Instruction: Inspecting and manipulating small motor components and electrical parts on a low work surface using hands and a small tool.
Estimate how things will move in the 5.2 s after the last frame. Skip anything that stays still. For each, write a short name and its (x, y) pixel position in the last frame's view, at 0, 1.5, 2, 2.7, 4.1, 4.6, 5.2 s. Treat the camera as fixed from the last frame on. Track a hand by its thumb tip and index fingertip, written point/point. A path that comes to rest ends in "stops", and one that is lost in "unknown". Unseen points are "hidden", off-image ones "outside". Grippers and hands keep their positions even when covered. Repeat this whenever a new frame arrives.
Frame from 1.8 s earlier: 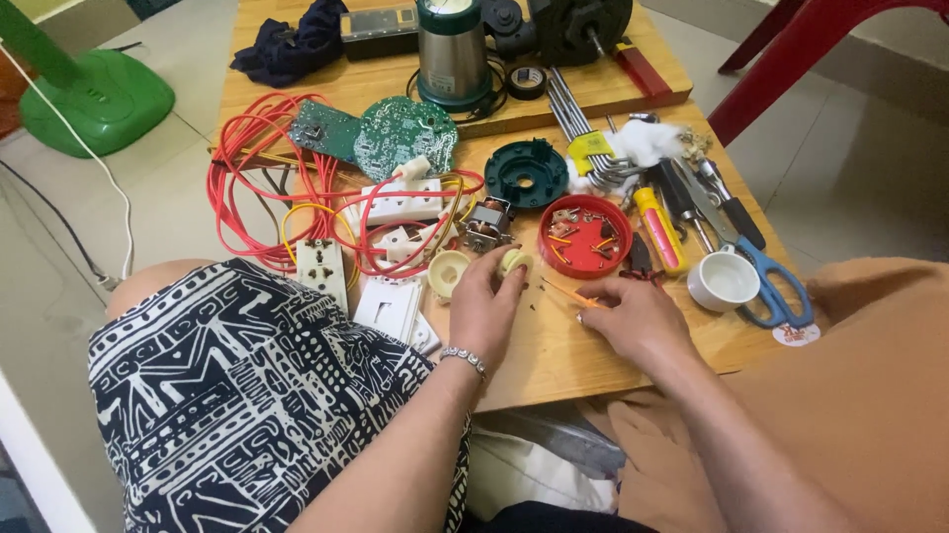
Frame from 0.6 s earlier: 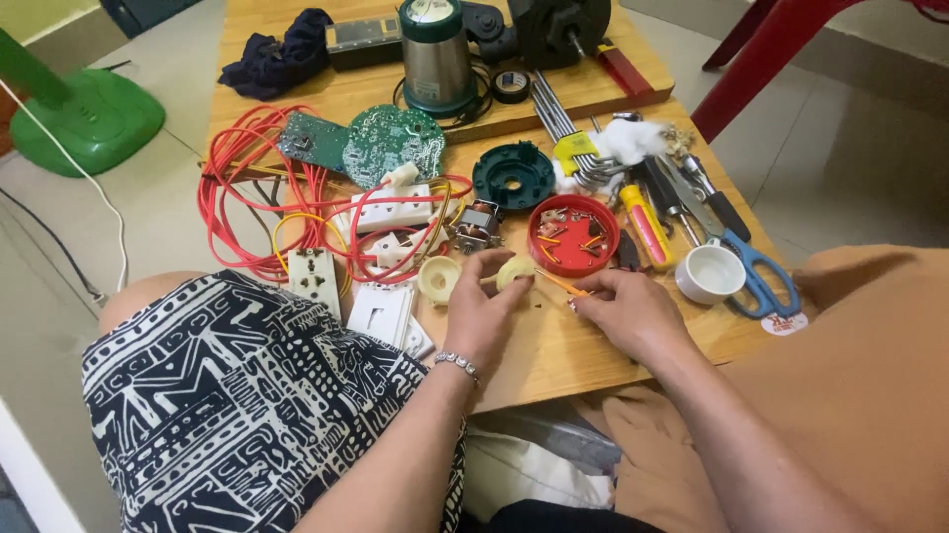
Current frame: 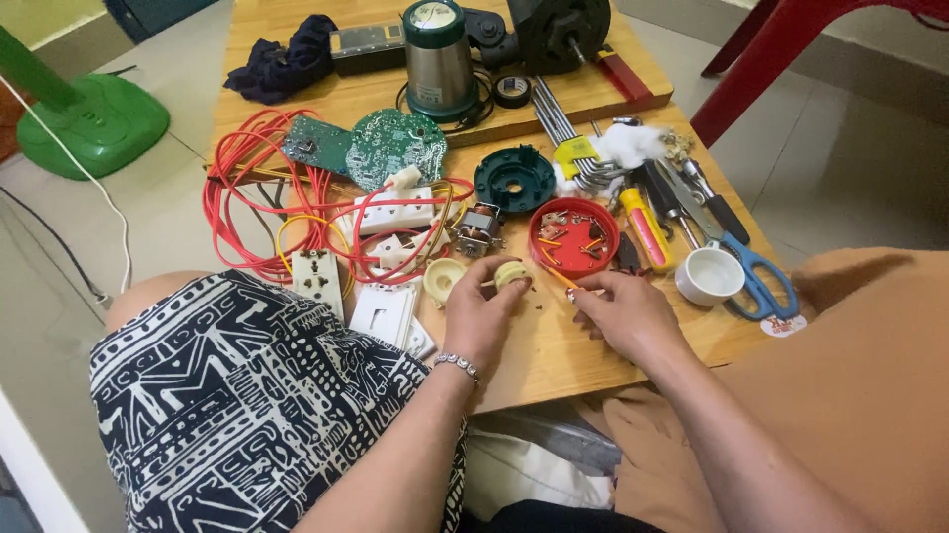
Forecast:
small orange screwdriver: (565, 281) (544, 285) (544, 284) (557, 294) (563, 299) (545, 293) (546, 295)
right hand: (572, 305)/(578, 294) (563, 300)/(559, 290) (563, 297)/(558, 291) (559, 282)/(560, 298) (559, 287)/(563, 299) (550, 290)/(546, 300) (550, 298)/(545, 297)

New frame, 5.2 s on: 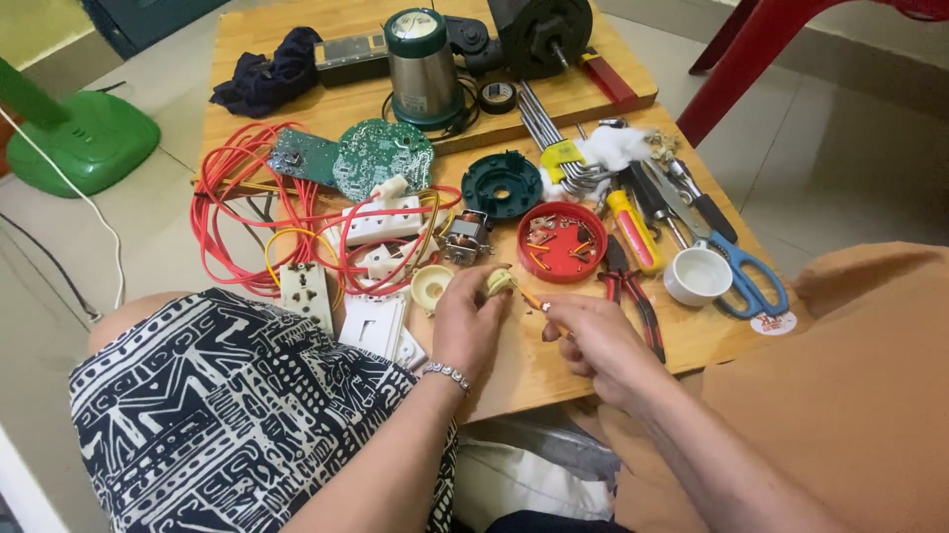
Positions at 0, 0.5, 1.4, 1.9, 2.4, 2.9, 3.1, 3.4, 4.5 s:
right hand: (537, 306)/(534, 304) (544, 312)/(537, 297) (546, 313)/(536, 285) (546, 322)/(529, 304) (554, 319)/(549, 298) (549, 314)/(544, 293) (548, 318)/(531, 295) (552, 309)/(546, 288) (543, 312)/(539, 294)

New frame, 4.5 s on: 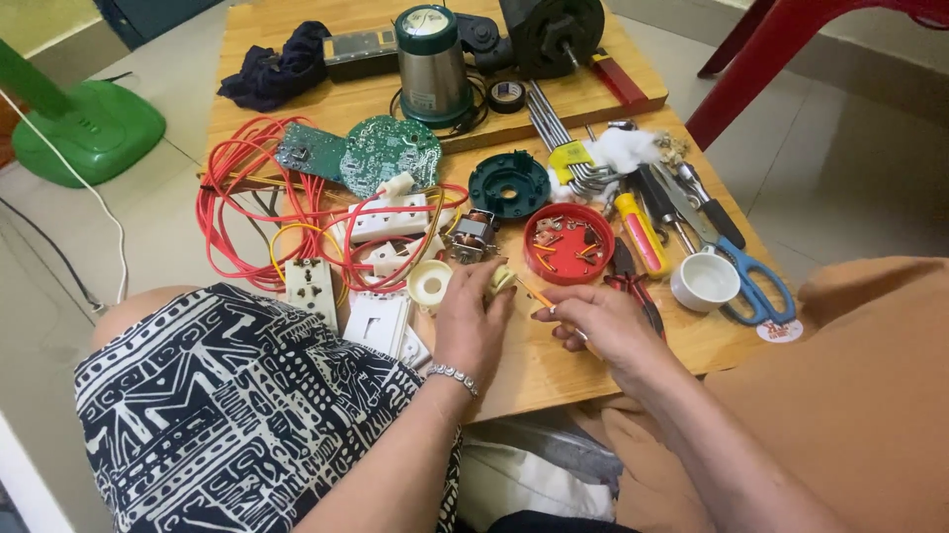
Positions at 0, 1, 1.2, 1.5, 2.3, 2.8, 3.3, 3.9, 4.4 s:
small orange screwdriver: (547, 303) (551, 297) (554, 297) (557, 295) (560, 304) (553, 285) (571, 291) (573, 283) (588, 279)
round cream gear housing: (501, 280) (504, 278) (506, 278) (514, 279) (503, 272) (506, 268) (532, 286) (537, 285) (520, 282)
left hand: (512, 295)/(505, 261) (519, 293)/(502, 258) (519, 296)/(505, 257) (523, 306)/(510, 257) (506, 284)/(503, 247) (495, 268)/(489, 250) (560, 303)/(540, 270) (528, 279)/(533, 268) (499, 264)/(511, 266)
right hand: (549, 312)/(546, 294) (561, 320)/(556, 292) (562, 322)/(556, 291) (564, 322)/(560, 295) (569, 326)/(564, 304) (567, 308)/(559, 290) (538, 324)/(548, 280) (532, 311)/(552, 278) (548, 295)/(562, 277)

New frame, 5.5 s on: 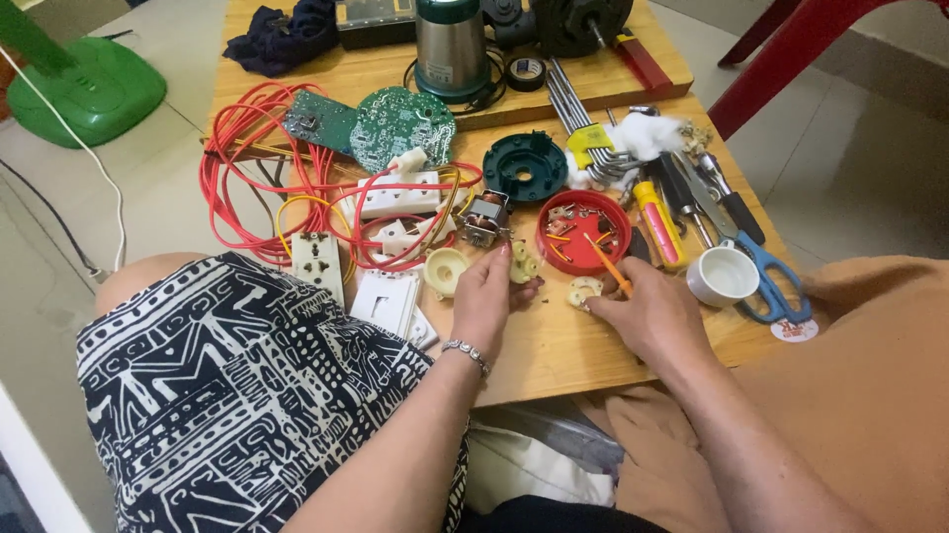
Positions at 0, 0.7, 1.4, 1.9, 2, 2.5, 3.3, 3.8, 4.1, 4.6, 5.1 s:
small orange screwdriver: (614, 272) (603, 270) (585, 275) (622, 270) (623, 267) (585, 275) (605, 272) (604, 270) (603, 273) (610, 269) (630, 267)
round cream gear housing: (522, 264) (538, 273) (548, 277) (542, 273) (543, 272) (550, 281) (528, 271) (523, 269) stops
small cream plastic gear: hidden hidden hidden hidden hidden (569, 286) (588, 278) (591, 277) (585, 283) (575, 282) (575, 282)
left hand: (503, 247)/(513, 247) (522, 248)/(533, 257) (542, 257)/(548, 268) (534, 249)/(540, 262) (533, 250)/(540, 263) (551, 263)/(557, 271) (501, 247)/(520, 264) stops
right hand: (588, 308)/(605, 298) (572, 287)/(574, 263) (557, 295)/(570, 289) (600, 294)/(611, 288) (598, 290)/(612, 288) (558, 300)/(563, 264) (587, 289)/(597, 271) (587, 288)/(599, 271) (586, 299)/(598, 279) (591, 287)/(594, 276) (615, 298)/(606, 287)

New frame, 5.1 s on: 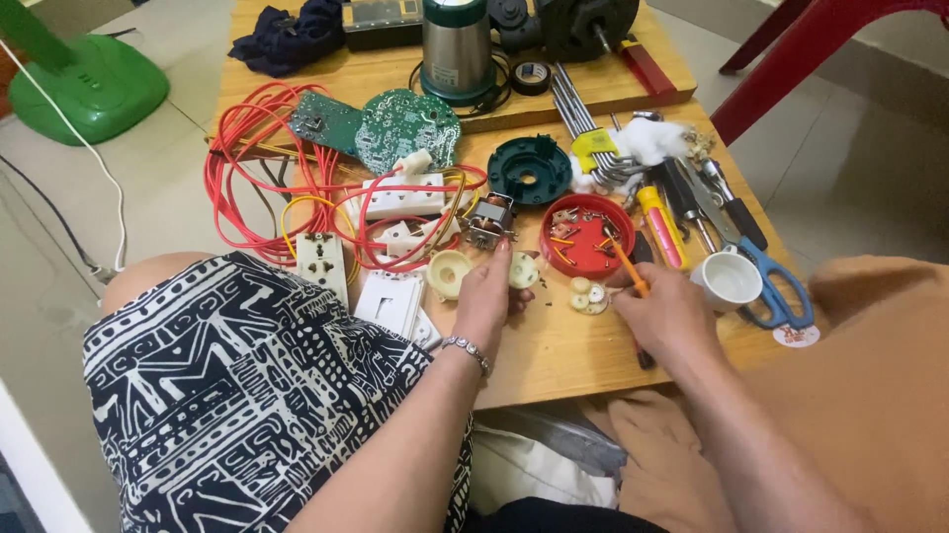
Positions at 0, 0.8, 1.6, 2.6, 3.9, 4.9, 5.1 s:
small orange screwdriver: (632, 271) (588, 285) (593, 280) (586, 280) (597, 273) (609, 265) (602, 263)
round cream gear housing: (522, 271) (522, 272) (524, 273) (524, 273) (530, 275) (539, 298) (537, 297)
left hand: (501, 246)/(523, 264) (504, 246)/(523, 265) (504, 247)/(525, 265) (504, 248)/(523, 267) (517, 247)/(533, 267) (555, 285)/(558, 275) (556, 282)/(558, 278)
right hand: (616, 301)/(607, 290) (580, 304)/(585, 298) (578, 304)/(586, 300) (581, 302)/(589, 295) (575, 300)/(576, 281) (568, 268)/(572, 271) (570, 270)/(570, 281)

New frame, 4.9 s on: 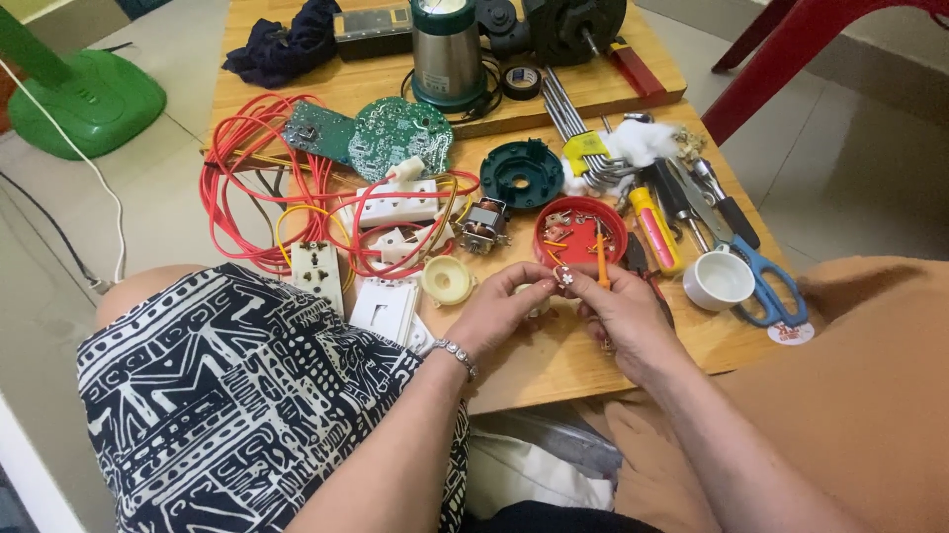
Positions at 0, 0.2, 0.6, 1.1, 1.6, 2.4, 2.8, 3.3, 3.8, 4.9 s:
round cream gear housing: (534, 301) (532, 300) (532, 299) (531, 297) (528, 295) (527, 294) (527, 296) (532, 297) (537, 281) (555, 279)
left hand: (550, 288)/(553, 277) (550, 284)/(552, 280) (552, 286)/(552, 282) (556, 287)/(553, 281) (555, 287)/(552, 281) (554, 282)/(551, 278) (558, 286)/(556, 281) (560, 288)/(558, 283) (524, 263)/(547, 249) (544, 254)/(559, 253)
right hand: (561, 270)/(566, 273) (563, 272)/(565, 283) (563, 274)/(563, 283) (569, 268)/(573, 280) (571, 288)/(588, 283) (569, 280)/(569, 275) (566, 280)/(572, 282) (568, 282)/(570, 285) (578, 276)/(579, 276) (566, 280)/(567, 278)

